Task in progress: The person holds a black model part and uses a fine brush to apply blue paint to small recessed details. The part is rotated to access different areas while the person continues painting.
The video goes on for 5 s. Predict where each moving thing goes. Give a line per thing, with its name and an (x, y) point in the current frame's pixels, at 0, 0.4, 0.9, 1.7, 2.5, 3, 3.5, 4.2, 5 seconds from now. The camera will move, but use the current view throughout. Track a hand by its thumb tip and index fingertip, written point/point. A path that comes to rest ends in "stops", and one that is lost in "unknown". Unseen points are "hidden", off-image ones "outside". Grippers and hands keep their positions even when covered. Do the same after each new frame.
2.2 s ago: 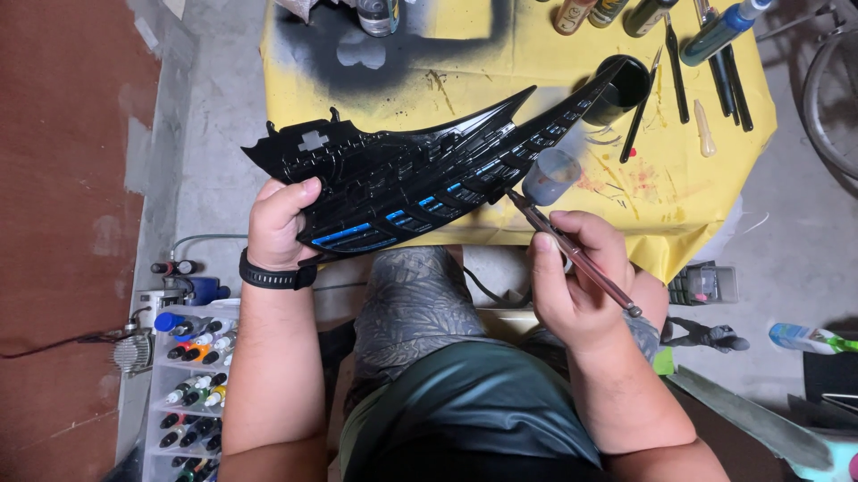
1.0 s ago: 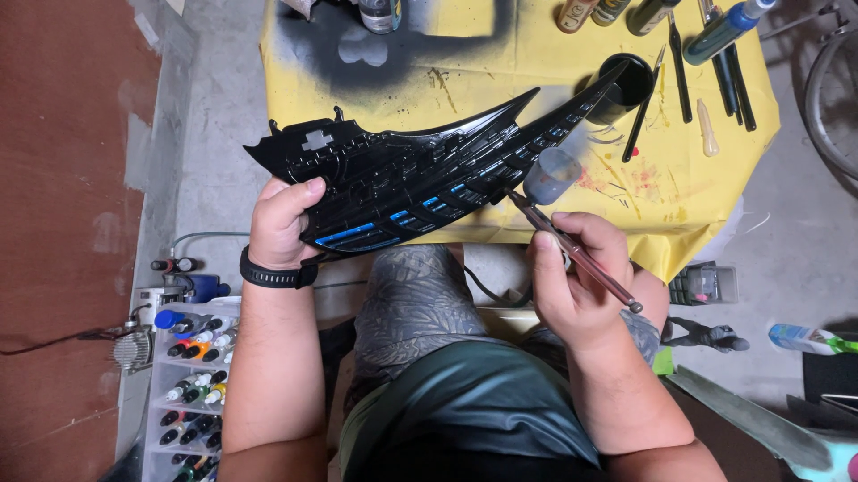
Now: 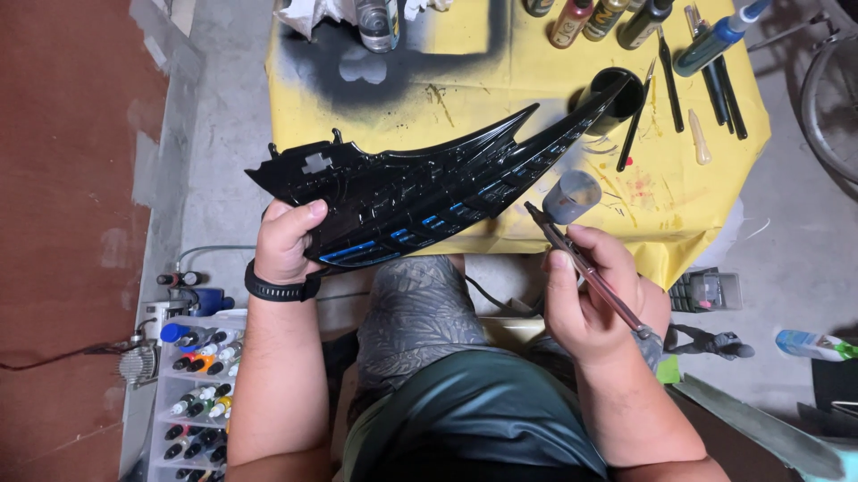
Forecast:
black wing-shaped model part: (416, 191) (413, 191) (412, 191) (414, 189) (400, 180) (404, 186) (408, 192) stops
red-handled airbrush with paint cup: (576, 257) (569, 256) (573, 255) (579, 258) (588, 260) (576, 256) (604, 245) (594, 244) (590, 246)
left hand: (323, 206)/(331, 172) (325, 208)/(331, 168) (324, 206)/(330, 169) (325, 199)/(333, 167) (313, 187)/(320, 165) (316, 191)/(324, 166) stops
right hand: (560, 250)/(573, 230) (557, 246)/(572, 230) (558, 246)/(574, 234) (560, 249)/(577, 228) (573, 250)/(587, 229) (562, 245)/(572, 225) (591, 231)/(602, 211) (582, 230)/(594, 215) (576, 230)/(591, 217)

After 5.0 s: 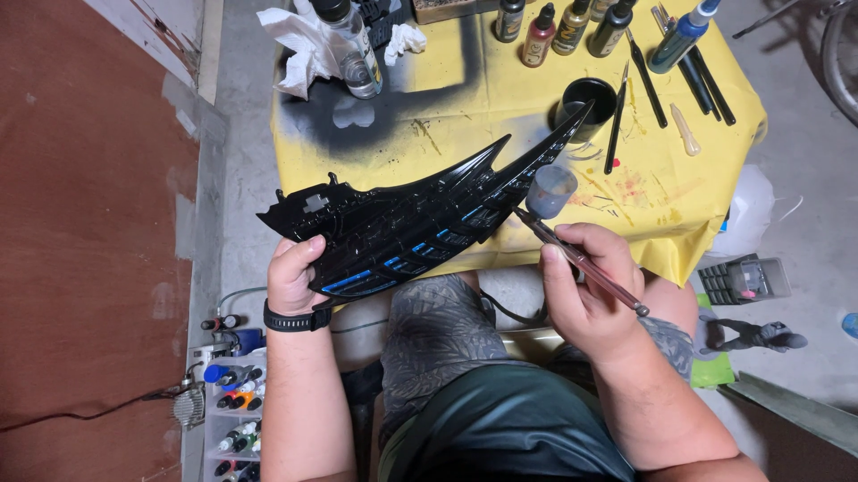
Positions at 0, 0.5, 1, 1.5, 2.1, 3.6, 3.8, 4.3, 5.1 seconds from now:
red-handled airbrush with paint cup: (570, 253) (586, 259) (583, 265) (580, 264) (587, 260) (596, 257) stops
right hand: (555, 239)/(566, 225) (575, 249)/(586, 228) (566, 256)/(578, 240) (563, 256)/(575, 243) (571, 253)/(584, 238) (576, 249)/(591, 232) stops

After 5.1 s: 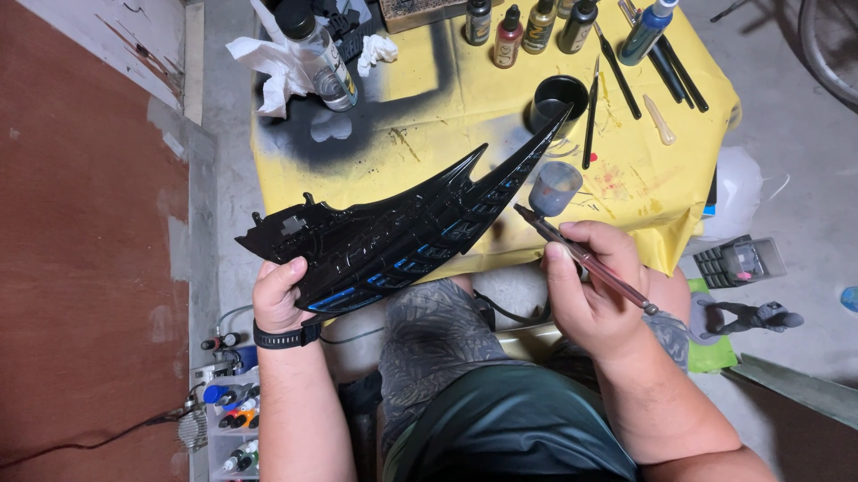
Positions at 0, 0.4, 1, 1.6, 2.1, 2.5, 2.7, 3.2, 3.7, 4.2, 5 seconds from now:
red-handled airbrush with paint cup: (574, 250) (578, 250) (591, 243) (591, 243) (592, 244) (593, 243) (593, 243) (611, 236) (608, 235) (610, 234) (618, 230)
right hand: (555, 243)/(565, 229) (560, 240)/(570, 225) (577, 232)/(589, 215) (574, 231)/(587, 219) (577, 230)/(589, 218) (578, 231)/(591, 219) (578, 230)/(591, 217) (596, 224)/(605, 203) (589, 224)/(602, 211) (591, 224)/(605, 211) (602, 220)/(615, 205)

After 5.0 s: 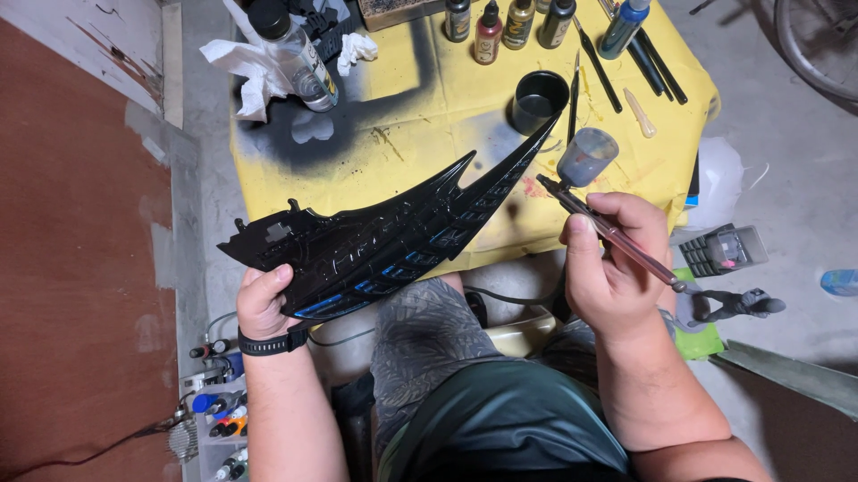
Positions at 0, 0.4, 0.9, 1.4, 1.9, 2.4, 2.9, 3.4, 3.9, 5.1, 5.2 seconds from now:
black wing-shaped model part: (370, 246) (370, 245) (369, 248) (365, 250) (362, 250) (361, 251) (362, 251) (363, 250) (366, 248) (234, 250) (213, 256)
red-handled airbrush with paint cup: (599, 224) (598, 223) (615, 221) (627, 216) (627, 216) (619, 215) (623, 213) (618, 215) (627, 227) (586, 211) (577, 205)
left hand: (289, 264)/(291, 228) (290, 266)/(290, 226) (291, 266)/(291, 227) (285, 264)/(287, 224) (281, 266)/(285, 224) (283, 266)/(285, 225) (281, 266)/(285, 224) (284, 265)/(286, 224) (283, 266)/(282, 226) (192, 351)/(212, 299) (179, 366)/(200, 303)
right hand: (583, 214)/(595, 198) (581, 214)/(596, 200) (602, 208)/(615, 186) (616, 206)/(626, 180) (614, 207)/(623, 182) (605, 205)/(618, 186) (608, 205)/(624, 188) (604, 205)/(621, 190) (615, 216)/(637, 189) (583, 220)/(593, 195) (573, 213)/(583, 186)

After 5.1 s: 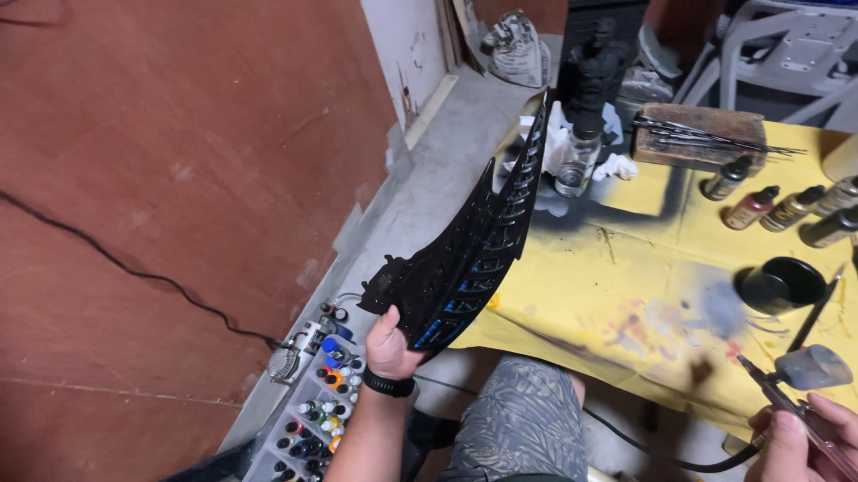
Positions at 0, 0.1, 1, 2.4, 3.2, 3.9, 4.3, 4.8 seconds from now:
black wing-shaped model part: (461, 257) (453, 253) (444, 270) (462, 266) (455, 271) (473, 255) (566, 266) (604, 260)
red-handled airbrush with paint cup: (796, 408) (787, 397) (733, 338) (738, 341) (734, 338) (746, 349) (697, 411) (671, 386)
left hand: (395, 306)/(423, 280) (390, 309)/(420, 278) (371, 307)/(386, 284) (377, 257)/(398, 239) (381, 260)/(402, 243) (415, 280)/(424, 255) (513, 288)/(525, 268) (546, 279)/(558, 263)
right hand: (788, 415)/(813, 399) (779, 402)/(802, 384) (720, 331)/(735, 315) (724, 335)/(744, 325) (723, 333)/(738, 319) (733, 349)/(757, 335) (671, 399)/(696, 378) (651, 379)/(671, 362)

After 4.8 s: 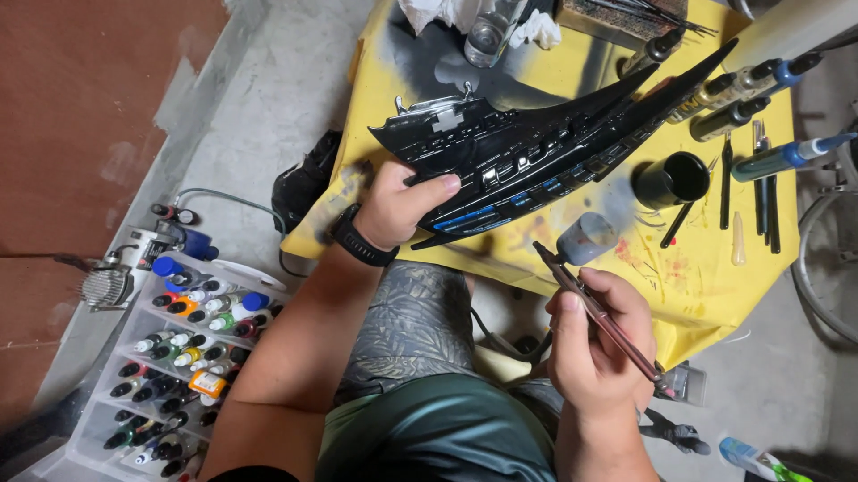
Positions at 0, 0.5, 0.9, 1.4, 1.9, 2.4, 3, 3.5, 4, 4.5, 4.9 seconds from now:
red-handled airbrush with paint cup: (590, 305) (568, 297) (558, 303) (552, 299) (550, 299) (548, 300) (543, 301) (532, 306) (529, 309) (554, 312) (530, 312)
right hand: (571, 299)/(592, 278) (556, 292)/(577, 273) (546, 293)/(568, 277) (543, 284)/(554, 271) (541, 286)/(553, 278) (540, 286)/(550, 277) (533, 288)/(546, 280) (525, 291)/(538, 286) (515, 299)/(540, 287) (536, 301)/(558, 280) (514, 305)/(537, 287)

